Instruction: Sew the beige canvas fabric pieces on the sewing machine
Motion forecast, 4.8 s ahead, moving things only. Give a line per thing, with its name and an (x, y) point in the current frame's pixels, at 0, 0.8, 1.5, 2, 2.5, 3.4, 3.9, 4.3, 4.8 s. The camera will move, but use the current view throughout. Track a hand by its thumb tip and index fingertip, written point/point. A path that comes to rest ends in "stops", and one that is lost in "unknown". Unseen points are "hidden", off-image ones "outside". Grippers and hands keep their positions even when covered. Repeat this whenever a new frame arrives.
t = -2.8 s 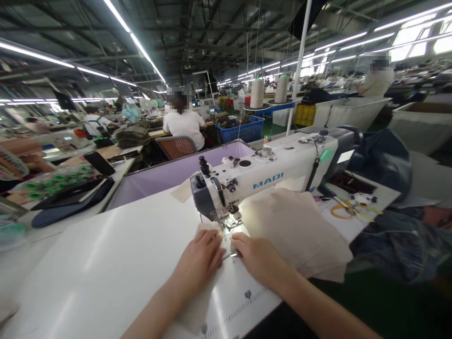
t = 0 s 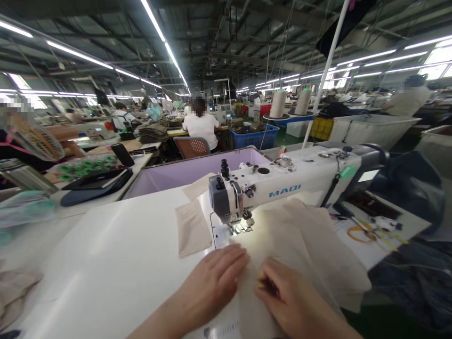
beige canvas fabric piece: (272, 273) (217, 271) (221, 276) (221, 287) (216, 278) (218, 275) (220, 279) (221, 278) (224, 263)
small metal thread snips: (268, 285) (267, 272) (260, 276) (272, 287) (256, 274) (254, 269) (257, 272) (256, 272) (249, 275)
left hand: (232, 271)/(247, 255) (194, 277)/(200, 271) (189, 280)/(194, 282) (190, 331)/(206, 312) (186, 274)/(185, 289) (189, 271)/(188, 283) (189, 272)/(187, 284) (189, 274)/(185, 285) (214, 265)/(213, 250)
right hand: (260, 289)/(265, 295) (257, 273)/(262, 287) (252, 277)/(251, 274) (267, 288)/(260, 290) (253, 277)/(246, 273) (253, 274)/(245, 269) (253, 273)/(246, 273) (253, 272)/(248, 274) (253, 274)/(248, 268)

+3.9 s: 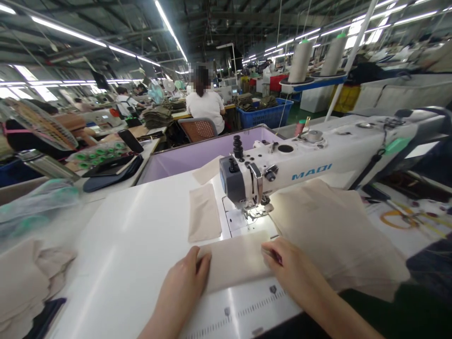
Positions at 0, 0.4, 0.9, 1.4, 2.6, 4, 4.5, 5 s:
beige canvas fabric piece: (235, 261) (236, 260) (238, 246) (235, 226) (237, 223) (226, 208) stops
small metal thread snips: (273, 255) (272, 255) (265, 257) (257, 251) stops
left hand: (204, 254)/(203, 265) (204, 256)/(202, 265) (229, 247)/(227, 233) (239, 222)/(238, 209) (240, 213)/(240, 204) (239, 226)/(247, 217) stops
right hand: (269, 256)/(262, 256) (269, 255)/(263, 257) (269, 256)/(263, 251) (258, 251)/(252, 246) (256, 248)/(253, 246) (260, 249)/(250, 239) stops

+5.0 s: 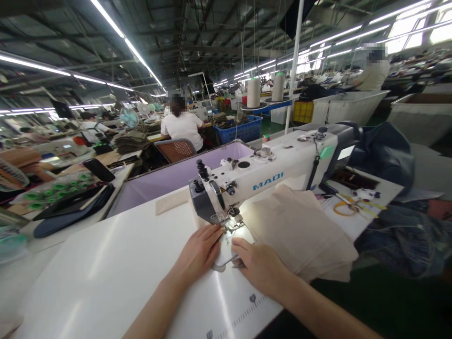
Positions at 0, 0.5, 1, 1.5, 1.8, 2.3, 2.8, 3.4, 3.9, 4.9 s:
beige canvas fabric piece: (203, 228) (196, 271) (195, 269) (195, 268) (188, 248) (200, 224) (199, 221) (191, 270) (192, 272) (195, 269)
small metal thread snips: (239, 264) (244, 267) (242, 272) (242, 271) (244, 271) (242, 272) (242, 273) (241, 265) (240, 267) (243, 273)
left hand: (220, 242)/(227, 231) (235, 273)/(237, 254) (235, 276)/(239, 256) (235, 276)/(239, 258) (231, 267)/(227, 243) (219, 241)/(219, 228) (222, 240)/(223, 229) (220, 251)/(225, 247) (227, 251)/(229, 238) (229, 272)/(238, 254)
right hand: (240, 261)/(231, 252) (248, 267)/(235, 257) (247, 264)/(238, 262) (247, 266)/(237, 264) (245, 267)/(236, 262) (243, 267)/(237, 264) (243, 266)/(238, 265) (242, 264)/(233, 255) (242, 264)/(233, 257) (248, 268)/(235, 259)

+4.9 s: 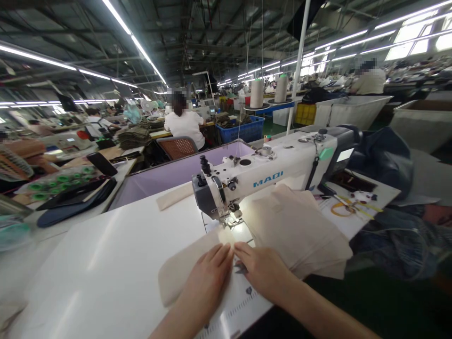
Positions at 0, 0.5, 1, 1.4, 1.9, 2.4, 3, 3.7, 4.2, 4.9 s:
beige canvas fabric piece: (194, 262) (191, 252) (189, 240) (188, 240) (197, 284) (216, 270) (214, 272) (191, 263) (192, 259) (192, 255)
small metal thread snips: (240, 267) (234, 253) (233, 248) (234, 255) (246, 249) (244, 254) (241, 257) (236, 257) (236, 252) (237, 253)
left hand: (227, 266)/(236, 249) (226, 255)/(234, 245) (220, 238)/(227, 230) (220, 239)/(227, 228) (200, 241)/(204, 243) (191, 260)/(184, 268) (197, 267)/(181, 274) (228, 252)/(232, 236) (227, 246)/(229, 229) (227, 248)/(230, 232)
right hand: (245, 263)/(233, 254) (240, 250)/(232, 249) (236, 247)/(230, 245) (236, 251)/(229, 248) (245, 251)/(236, 247) (237, 265)/(232, 241) (238, 272)/(231, 238) (239, 253)/(234, 256) stops

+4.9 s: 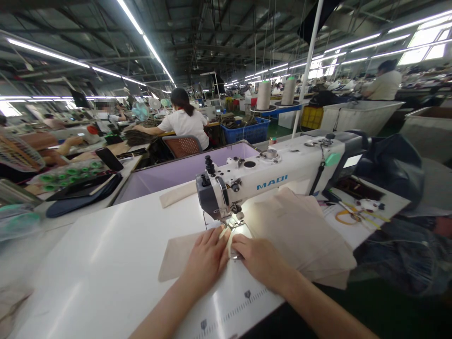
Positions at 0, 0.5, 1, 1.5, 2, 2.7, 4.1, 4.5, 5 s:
beige canvas fabric piece: (192, 254) (195, 253) (190, 233) (189, 230) (188, 230) (228, 283) (225, 262) (222, 253) (193, 229)
beige canvas fabric piece: hidden hidden hidden hidden hidden hidden hidden (293, 238) (285, 241)
small metal thread snips: (237, 255) (239, 259) (233, 244) (235, 253) (235, 254) (238, 260) (232, 244) (276, 248) (285, 245)
left hand: (227, 249)/(231, 233) (228, 265)/(240, 252) (221, 241)/(230, 236) (219, 239)/(228, 229) (219, 239)/(226, 228) (226, 257)/(236, 248) (221, 241)/(226, 236) (239, 285)/(230, 248) (219, 250)/(224, 235)
right hand: (238, 253)/(233, 256) (241, 253)/(237, 258) (236, 240)/(230, 243) (239, 248)/(232, 248) (239, 249)/(232, 248) (242, 257)/(233, 253) (234, 243)/(230, 246) (271, 254)/(272, 248) (271, 244)/(283, 254)

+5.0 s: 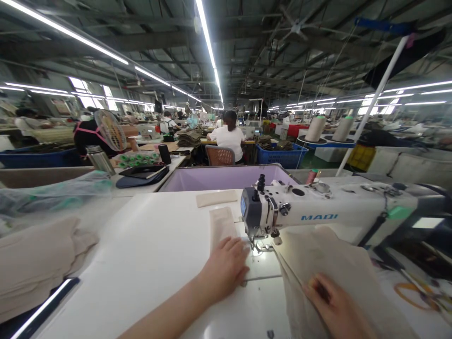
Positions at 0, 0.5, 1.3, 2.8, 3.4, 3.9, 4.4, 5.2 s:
beige canvas fabric piece: (321, 287) (319, 289) (334, 289) (238, 312) (237, 286) (232, 292) (233, 292) (233, 298)
small metal thread snips: (321, 292) (327, 289) (334, 318) hidden (282, 290) (276, 296) (272, 290) (274, 292)
left hand: (245, 266)/(252, 252) (277, 301)/(288, 286) (280, 286)/(297, 284) outside (210, 278)/(202, 297) (212, 285)/(206, 302) (212, 281)/(205, 298) (204, 285)/(193, 301)
right hand: (303, 283)/(317, 302) (310, 280)/(322, 297) (319, 310)/(329, 326) outside (275, 289)/(277, 286) (269, 293)/(263, 295) (266, 285)/(264, 294) (268, 285)/(262, 294)

